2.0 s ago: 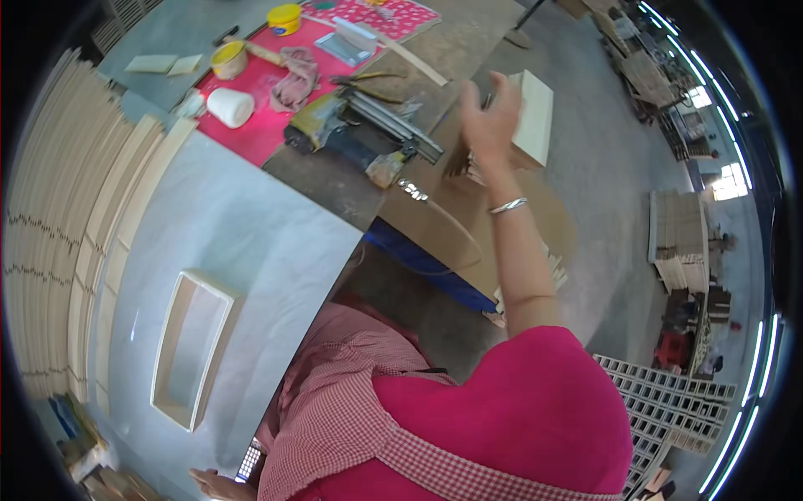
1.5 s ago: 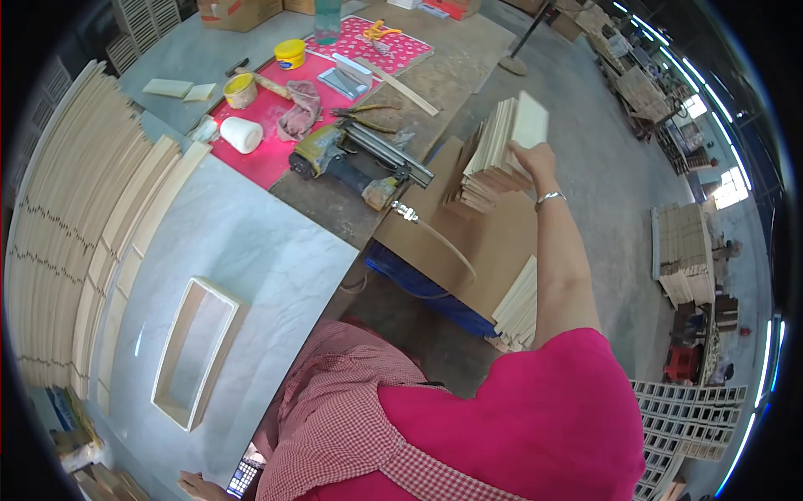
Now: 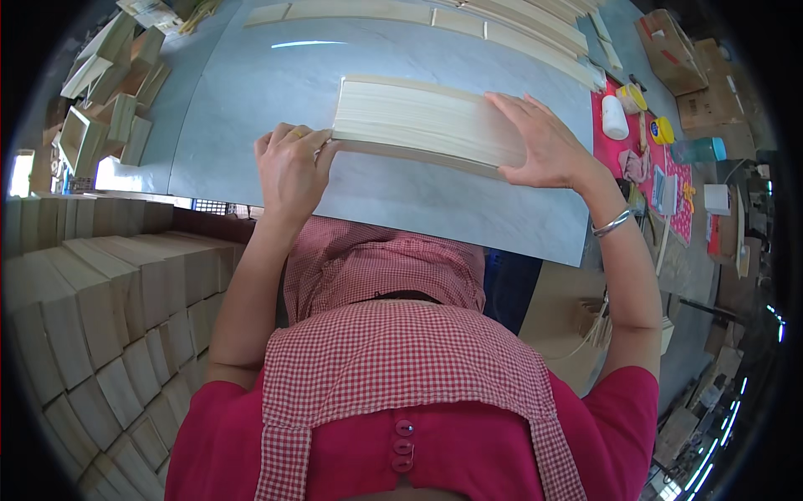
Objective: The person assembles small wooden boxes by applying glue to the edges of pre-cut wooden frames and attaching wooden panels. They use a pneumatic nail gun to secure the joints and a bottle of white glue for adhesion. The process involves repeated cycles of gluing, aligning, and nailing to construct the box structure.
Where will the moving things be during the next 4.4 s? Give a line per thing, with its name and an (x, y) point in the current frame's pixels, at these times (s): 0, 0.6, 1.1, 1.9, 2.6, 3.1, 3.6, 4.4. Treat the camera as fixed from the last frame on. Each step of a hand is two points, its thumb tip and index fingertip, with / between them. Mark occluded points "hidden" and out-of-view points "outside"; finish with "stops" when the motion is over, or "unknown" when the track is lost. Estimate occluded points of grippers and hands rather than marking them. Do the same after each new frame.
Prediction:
rectangular wooden box frame: (424, 135) (427, 137) (430, 136) (442, 136) (435, 141) (442, 142) (447, 142) (450, 139)
thin wooden panel: (424, 121) (437, 123) (451, 127) (473, 130) (458, 129) (445, 131) stops
yellow pneumatic nail gun: (621, 214) (621, 214) (621, 214) (621, 214) (621, 214) (642, 206) (616, 198) (612, 197)
left hand: (335, 144)/(326, 135) (331, 144)/(323, 139) (326, 144)/(318, 139) (384, 171)/(352, 157) (500, 169)/(497, 131) (514, 167)/(509, 123) (516, 165)/(507, 128) (374, 151)/(374, 107)
right hand: (507, 164)/(489, 94) (506, 164)/(502, 105) (527, 184)/(531, 183) (540, 178)/(542, 183) (605, 204)/(623, 197) (626, 224)/(632, 230) (595, 218)/(606, 219) (591, 222)/(605, 222)

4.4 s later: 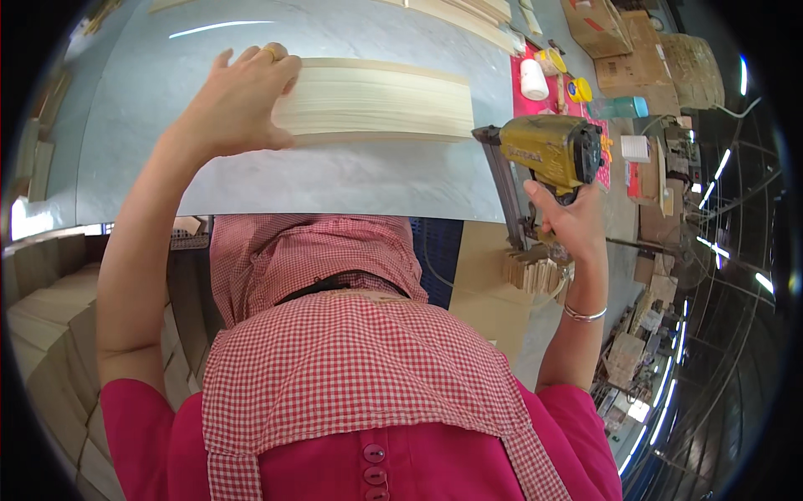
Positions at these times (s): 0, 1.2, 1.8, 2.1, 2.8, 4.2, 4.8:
rectangular wooden box frame: (366, 110) (390, 107) (388, 103) (387, 104) (310, 97) (317, 93) (320, 101)
thin wooden panel: (366, 99) (394, 98) (390, 92) (389, 93) (320, 86) (328, 83) (331, 92)
yellow pneumatic nail gun: (545, 157) (496, 143) (439, 145) (431, 136) (485, 195) (434, 214) (464, 168)
left hand: (288, 133)/(287, 84) (319, 142)/(314, 100) (316, 145)/(313, 104) (316, 146)/(314, 105) (272, 82)/(251, 50) (273, 32)/(232, 18) (274, 32)/(234, 19)
right hand: (526, 182)/(537, 180) (476, 182)/(486, 161) (416, 190)/(435, 169) (414, 180)/(435, 157) (457, 229)/(466, 207) (409, 250)/(419, 226) (444, 209)/(455, 193)

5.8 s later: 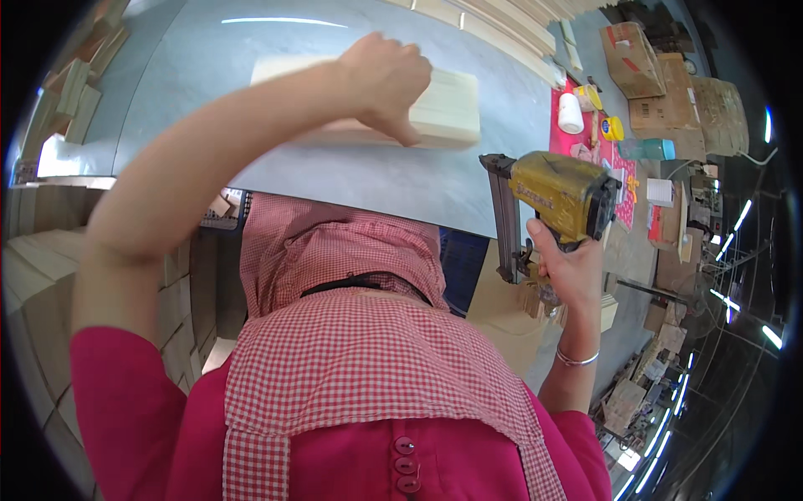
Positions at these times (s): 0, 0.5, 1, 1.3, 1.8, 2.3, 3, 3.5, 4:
rectangular wooden box frame: (370, 110) (362, 117) (363, 119) (389, 118) (390, 119) (392, 120) (391, 113) (386, 111) (375, 108)
thin wooden panel: (370, 96) (362, 109) (363, 109) (388, 109) (389, 110) (394, 110) (394, 104) (387, 98) (372, 88)
yellow pneumatic nail gun: (555, 199) (539, 156) (545, 153) (527, 152) (517, 143) (506, 164) (431, 171) (395, 123) (527, 114)
left hand: (392, 132)/(409, 80) (410, 140)/(397, 88) (358, 134)/(368, 58) (359, 142)/(356, 78) (366, 148)/(363, 78) (335, 180)/(329, 100) (352, 174)/(328, 89) (353, 175)/(299, 91) (336, 164)/(270, 107)
right hand: (530, 223)/(537, 215) (523, 182)/(531, 190) (525, 178)/(535, 179) (509, 184)/(520, 182) (502, 180)/(513, 173) (487, 200)/(502, 194) (427, 217)/(440, 186) (400, 170)/(420, 151) (512, 151)/(525, 144)

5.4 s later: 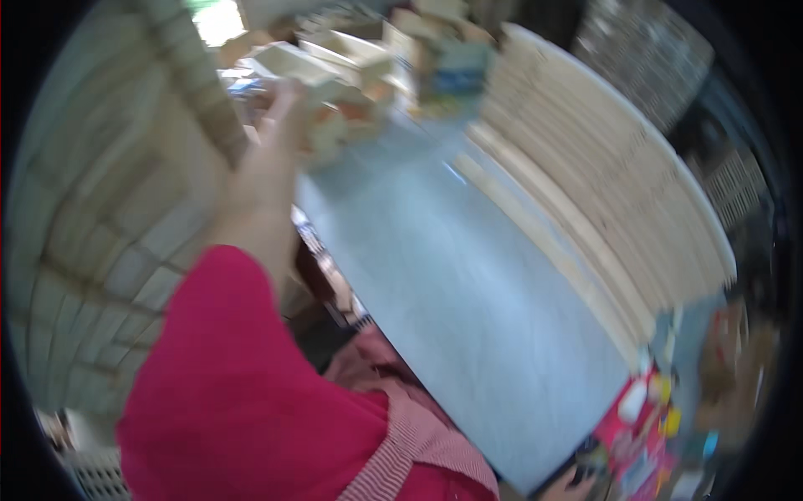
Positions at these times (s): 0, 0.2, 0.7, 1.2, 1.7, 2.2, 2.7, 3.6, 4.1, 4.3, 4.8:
rectangular wooden box frame: (291, 70) (275, 90) stops
foldable wooden frame strip: (552, 244) (552, 244) (538, 247) (532, 279) (493, 314) (491, 327) (490, 328) (487, 328) (500, 329) (497, 327) (513, 318)
left hand: (272, 104)/(270, 106) (279, 89)/(267, 90) (429, 169)/(448, 143) (431, 203)/(435, 202) (446, 268)/(446, 261) (458, 281)/(452, 273) (424, 336)/(447, 272) (423, 328)/(454, 284) (423, 328)/(454, 282) (423, 329)/(453, 279) (447, 333)/(465, 276)
right hand: (579, 455)/(599, 455) (590, 408)/(608, 400) (599, 336)/(606, 317) (594, 383)/(605, 377) (509, 368)/(517, 358) (478, 354)/(494, 351) (475, 354)/(495, 351) (420, 338)/(429, 324) (423, 342)/(426, 321) (488, 372)/(517, 355) (578, 455)/(604, 457)

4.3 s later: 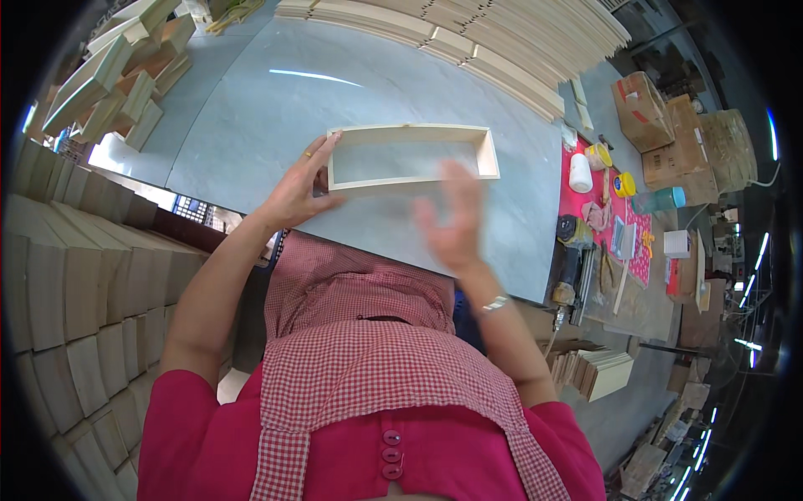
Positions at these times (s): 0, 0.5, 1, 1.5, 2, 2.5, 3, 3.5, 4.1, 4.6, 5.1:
yellow pneumatic nail gun: (571, 244) (572, 241) (581, 264) (498, 263) (492, 260) (483, 263) (482, 263) (498, 259) (662, 82) (651, 56) (639, 47)
foldable wooden frame strip: (413, 157) (426, 137) (467, 120) (474, 126) (468, 128) (463, 120) (468, 119) (450, 114) (445, 72) (470, 89) (467, 87)
left hand: (338, 198)/(340, 130) (365, 187)/(351, 121) (411, 176)/(376, 105) (414, 192)/(377, 114) (413, 190)/(379, 115) (402, 153)/(378, 127) (409, 160)/(380, 124) (395, 147)/(362, 97) (466, 58)/outside (502, 84)/(505, 20) (497, 84)/(503, 17)
right hand: (430, 203)/(451, 169) (564, 254)/(590, 247) (534, 269)/(542, 264) (446, 284)/(451, 264) (445, 278)/(452, 259) (441, 284)/(449, 263) (438, 287)/(447, 266) (455, 295)/(465, 265) (631, 124)/(644, 82) (633, 96)/(636, 63) (623, 84)/(630, 63)

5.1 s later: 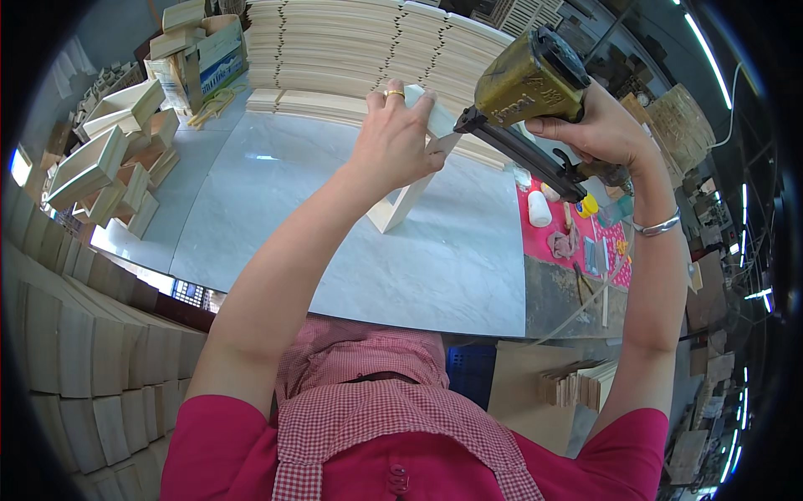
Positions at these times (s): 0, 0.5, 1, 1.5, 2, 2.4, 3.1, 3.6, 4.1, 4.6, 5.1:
yellow pneumatic nail gun: (529, 88) (521, 80) (567, 206) (543, 278) stops
foldable wooden frame strip: (412, 160) (407, 162) (406, 152) (354, 253) (338, 225) (368, 227) (369, 241) stops
white glue bottle with red nozzle: (538, 208) (538, 208) (538, 208) (538, 208) (538, 208) (538, 208) (535, 203) (534, 196) (362, 260) (351, 251) (350, 223)
left hand: (431, 155)/(426, 93) (430, 154)/(419, 93) (420, 160)/(391, 82) (261, 240)/(287, 108) (242, 215)/(244, 134) (320, 247)/(294, 196) (290, 262)/(285, 248) (270, 262)/(272, 275) (302, 279)/(292, 263) stops
right hand: (524, 126)/(534, 101) (520, 127)/(536, 116) (569, 235)/(580, 202) (546, 298)/(560, 275) (511, 292)/(502, 275) (452, 257)/(455, 239) (526, 209)/(547, 207) (540, 200)/(546, 194) (365, 262)/(382, 234) (351, 252)/(371, 225) (346, 226)/(370, 201)

